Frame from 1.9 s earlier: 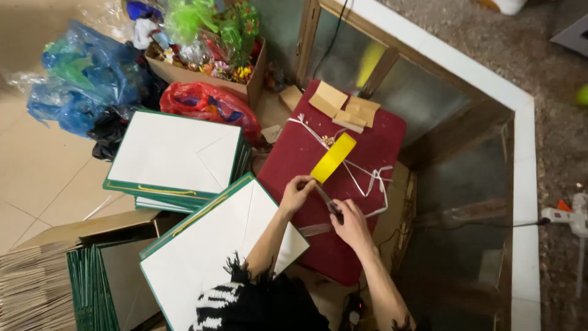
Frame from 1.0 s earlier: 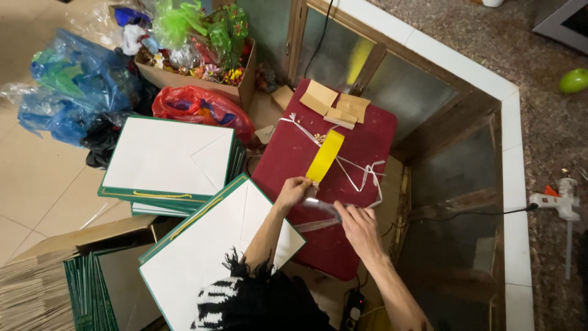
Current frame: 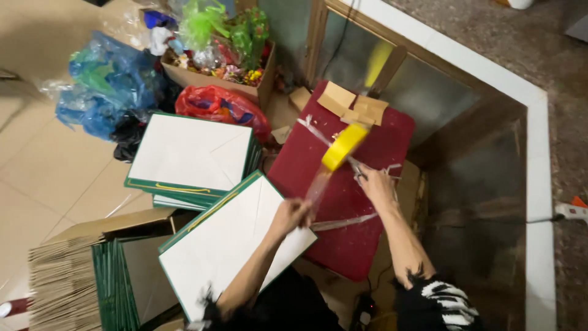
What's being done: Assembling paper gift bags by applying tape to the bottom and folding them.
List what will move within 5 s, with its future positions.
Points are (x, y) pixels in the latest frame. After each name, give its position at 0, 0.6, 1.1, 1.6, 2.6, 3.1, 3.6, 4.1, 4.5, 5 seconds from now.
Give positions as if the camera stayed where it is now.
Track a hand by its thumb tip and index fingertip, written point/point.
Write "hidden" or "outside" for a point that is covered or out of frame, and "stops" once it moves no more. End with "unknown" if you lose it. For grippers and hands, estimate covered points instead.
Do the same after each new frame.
yellow tape roll: (345, 146) (361, 145) (355, 147) stops
scissors: (356, 168) (369, 166) (362, 216) (358, 196) (342, 195) stops
clear tape strip: hidden hidden hidden (306, 210) (237, 230) (233, 247) (224, 255) (232, 250) (233, 249) (235, 244)
left hand: (313, 203)/(310, 215) (285, 229)/(283, 241) (286, 220)/(284, 231) (287, 231)/(284, 240) (196, 231)/(221, 228) (164, 273)/(175, 257) (170, 283)/(165, 280) (183, 289)/(176, 288) (185, 285)/(177, 284) (188, 283)/(179, 283)
right hand: (362, 179)/(359, 169) (365, 172)/(369, 163) (365, 219)/(354, 227) (351, 201)/(354, 200) (242, 256)/(241, 219) (267, 242)/(266, 233) (259, 238)/(250, 224) (261, 215)/(261, 200) (263, 215)/(262, 197) (264, 214)/(266, 196)

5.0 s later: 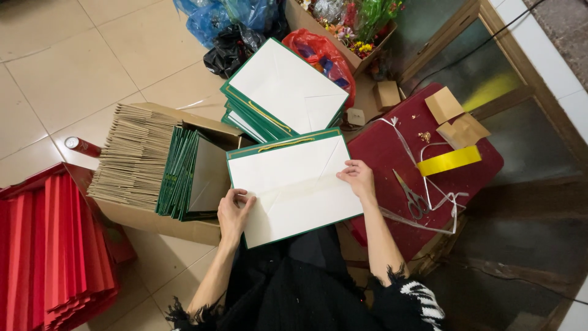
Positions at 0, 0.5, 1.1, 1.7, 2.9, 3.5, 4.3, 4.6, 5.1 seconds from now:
white and green paper bag: (294, 188) (298, 189) (287, 186) (201, 168) (215, 182) (218, 189) stops
white and green paper bag: (286, 88) (286, 88) (286, 88) (286, 88) (286, 88) (286, 88) (289, 93) (292, 93) (351, 105)
left hand: (254, 200)/(246, 196) (257, 200)/(231, 186) (248, 196)/(232, 183) (172, 183)/(163, 158) (206, 201)/(197, 179) (247, 164)/(246, 142) (313, 152)/(304, 128) (309, 141)/(306, 120) (257, 139)/(277, 130)
right hand: (337, 177)/(345, 163) (313, 185)/(312, 177) (345, 186)/(350, 172) (339, 191)/(345, 174) (337, 195)/(346, 177) (337, 195)/(347, 178) (339, 195)/(346, 182) (340, 196)/(347, 182) (358, 193)/(359, 183)

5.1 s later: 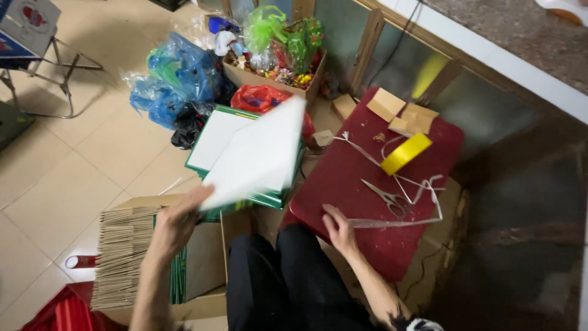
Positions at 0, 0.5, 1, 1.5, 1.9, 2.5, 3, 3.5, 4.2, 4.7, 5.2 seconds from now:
yellow tape roll: (406, 154) (406, 154) (404, 153) (368, 176) (340, 204) (344, 205) (376, 166) (396, 152) (389, 162) stops
scissors: (388, 199) (388, 199) (388, 199) (388, 199) (388, 199) (388, 199) (388, 199) (388, 199) (386, 198) (392, 205) (474, 200)
white and green paper bag: (255, 156) (290, 263) (295, 261) stops
left hand: (200, 207)/(213, 195) (219, 261)/(225, 253) (286, 249)/(287, 237) (317, 222)/(321, 199) (335, 214)/(339, 199) (334, 221)/(340, 210) (320, 248)/(321, 243) (285, 266)/(294, 254) (274, 246)/(278, 238) (272, 247)/(279, 239) (268, 245)/(275, 238)
right hand: (324, 216)/(322, 206) (361, 229)/(355, 223) (382, 178)/(419, 154) (360, 181)/(366, 167) (336, 212)/(339, 198) (319, 232)/(336, 197) (353, 187)/(361, 176) (372, 174)/(377, 159) (390, 212)/(393, 198) (398, 221)/(400, 204) (454, 200)/(471, 191)

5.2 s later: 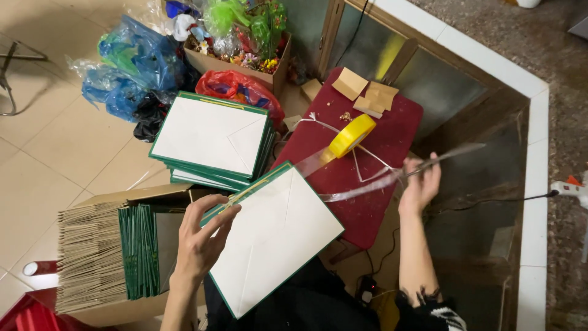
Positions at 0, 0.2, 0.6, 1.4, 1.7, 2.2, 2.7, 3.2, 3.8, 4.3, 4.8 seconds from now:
scissors: (429, 163) (407, 160) (334, 189) (330, 180) (322, 182) stops
clear tape strip: hidden hidden hidden (217, 203) (236, 211) (248, 225) (258, 240) (271, 236) stops
left hand: (233, 216)/(239, 207) (234, 217)/(239, 208) (235, 217)/(240, 208) (214, 217)/(210, 206) (238, 216)/(245, 207) (228, 223)/(221, 217) (217, 245)/(211, 238) (224, 256)/(223, 255) (216, 262)/(216, 263) (225, 266)/(220, 268) (228, 261)/(221, 267)
right hand: (411, 164)/(427, 155) (415, 174)/(397, 161) (350, 190)/(325, 201) (335, 190)/(338, 181) (294, 210)/(297, 178) (271, 237)/(264, 208) (308, 234)/(296, 229) (316, 205)/(314, 200) (305, 207)/(304, 204) (311, 206)/(308, 202) (301, 216)/(306, 208)

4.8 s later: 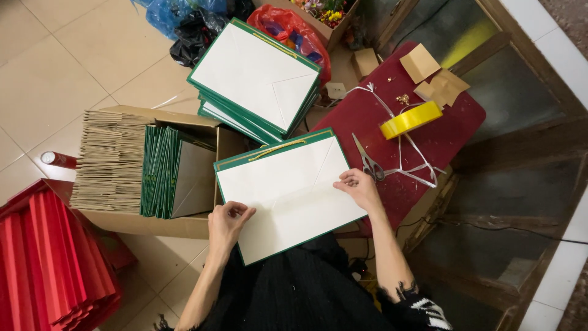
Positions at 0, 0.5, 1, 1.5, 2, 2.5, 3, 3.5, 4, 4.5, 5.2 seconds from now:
white and green paper bag: (290, 196) (290, 196) (292, 193) (294, 191) (284, 172) (279, 166) (147, 133) (201, 171) stops
white and green paper bag: (255, 77) (255, 77) (255, 77) (255, 77) (255, 77) (255, 77) (255, 77) (255, 77) (255, 77) (257, 73) (270, 46)
clear tape strip: (296, 198) (293, 199) (299, 196) (293, 199) (285, 177) (279, 173) hidden hidden hidden hidden hidden
left hand: (255, 210)/(246, 213) (254, 209)/(246, 210) (262, 209)/(265, 199) (265, 216)/(280, 205) (279, 193)/(285, 174) (248, 173)/(206, 161) (119, 169)/(90, 149) (187, 188)/(178, 173) (197, 171)/(198, 140) (293, 125)/(281, 103) (272, 88)/(285, 64)
right hand: (334, 186)/(340, 179) (330, 187)/(337, 181) (330, 185)/(340, 177) (299, 211)/(298, 189) (282, 202)/(281, 184) (317, 179)/(330, 163) (315, 172)/(324, 153) (307, 179)/(312, 162) (310, 179)/(315, 162) (327, 147)/(328, 141) (330, 141)/(323, 138)

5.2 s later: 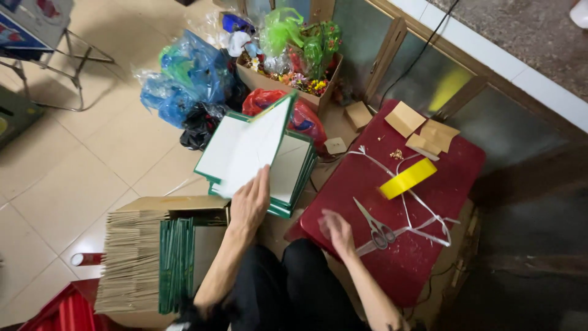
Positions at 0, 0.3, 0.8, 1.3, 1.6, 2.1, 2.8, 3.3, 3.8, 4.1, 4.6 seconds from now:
yellow tape roll: (408, 178) (408, 178) (408, 178) (408, 178) (408, 178) (407, 171) (425, 170) (435, 176) (434, 177) (424, 179) (424, 179)
scissors: (377, 227) (377, 227) (377, 227) (373, 219) (383, 236) (426, 217) (423, 194) (431, 195) (426, 196) (435, 223) (400, 236)
white and green paper bag: (255, 147) (291, 216) (298, 256) stops
left hand: (261, 184)/(270, 162) (322, 274)/(324, 252) (306, 283)/(303, 260) (308, 293)/(320, 265) (336, 275)/(337, 252) (381, 184)/(378, 176) (361, 217)/(355, 231) (348, 231)/(339, 246) (336, 228)/(327, 244) (332, 216)/(322, 230) (336, 222)/(323, 234)
right hand: (326, 216)/(321, 212) (323, 224)/(317, 215) (388, 228)/(387, 219) (379, 234)/(380, 215) (397, 251)/(392, 233) (424, 228)/(428, 216) (421, 201)/(420, 193) (432, 200)/(430, 192) (426, 201)/(424, 192) (429, 227)/(433, 219) (405, 233)/(387, 241)

